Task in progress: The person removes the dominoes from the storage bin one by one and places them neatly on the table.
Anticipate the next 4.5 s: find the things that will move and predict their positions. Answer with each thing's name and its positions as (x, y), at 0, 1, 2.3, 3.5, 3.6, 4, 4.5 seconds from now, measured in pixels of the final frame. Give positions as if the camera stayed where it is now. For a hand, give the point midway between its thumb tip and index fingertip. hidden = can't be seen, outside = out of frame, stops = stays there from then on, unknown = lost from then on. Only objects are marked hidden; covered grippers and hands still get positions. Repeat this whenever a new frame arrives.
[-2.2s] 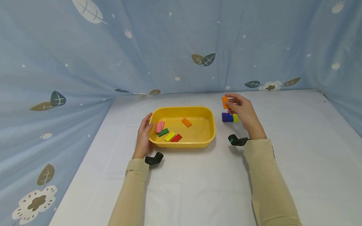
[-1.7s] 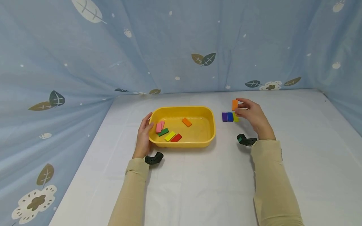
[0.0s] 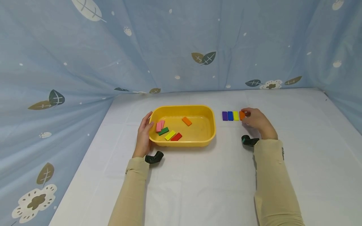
red domino: (176, 137) (176, 137) (176, 137) hidden hidden (178, 134) (190, 117)
right hand: (243, 116) (246, 100) (189, 109) (169, 145) (170, 147) (173, 137) (187, 119)

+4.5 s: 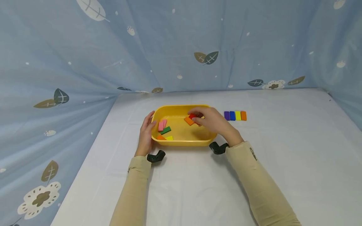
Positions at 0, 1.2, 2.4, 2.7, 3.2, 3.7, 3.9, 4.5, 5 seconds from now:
red domino: (192, 116) (238, 101) (250, 113) (251, 114) stops
right hand: (190, 118) (236, 100) (249, 113) (250, 115) (252, 117) (250, 116) (250, 117) (252, 107) (235, 97)

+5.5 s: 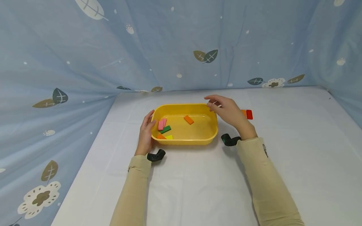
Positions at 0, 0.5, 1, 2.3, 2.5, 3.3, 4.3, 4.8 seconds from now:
orange domino: (189, 120) (189, 120) (187, 118) (187, 124) (189, 128) (190, 127) (206, 105) (238, 104)
right hand: (205, 102) (186, 120) (184, 128) (185, 132) (186, 133) (187, 128) (203, 104) (237, 102)

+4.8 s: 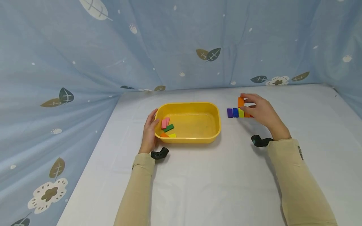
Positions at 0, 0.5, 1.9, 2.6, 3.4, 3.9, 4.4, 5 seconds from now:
orange domino: (241, 102) (260, 109) (259, 113) stops
right hand: (240, 100) (260, 105) (261, 112) (222, 109) (178, 124) (164, 136) (163, 140) (169, 140)

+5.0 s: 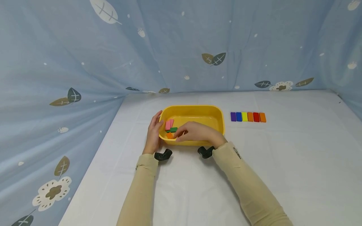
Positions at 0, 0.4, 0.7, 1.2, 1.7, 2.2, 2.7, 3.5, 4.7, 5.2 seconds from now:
yellow domino: (179, 137) (186, 134) (189, 125) (207, 118) (229, 110) (253, 103) (268, 110) (271, 116) stops
right hand: (173, 141) (183, 134) (188, 124) (207, 118) (229, 109) (254, 100) (268, 109) (271, 117) (271, 105) (247, 96)

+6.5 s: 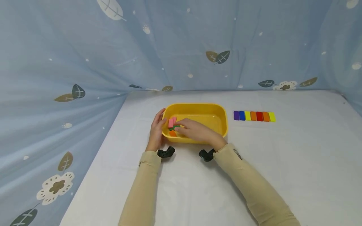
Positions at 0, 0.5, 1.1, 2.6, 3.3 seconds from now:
orange domino: (173, 134) hidden hidden (175, 124) (193, 116)
right hand: (174, 129) (168, 134) (168, 136) (171, 126) (190, 117)

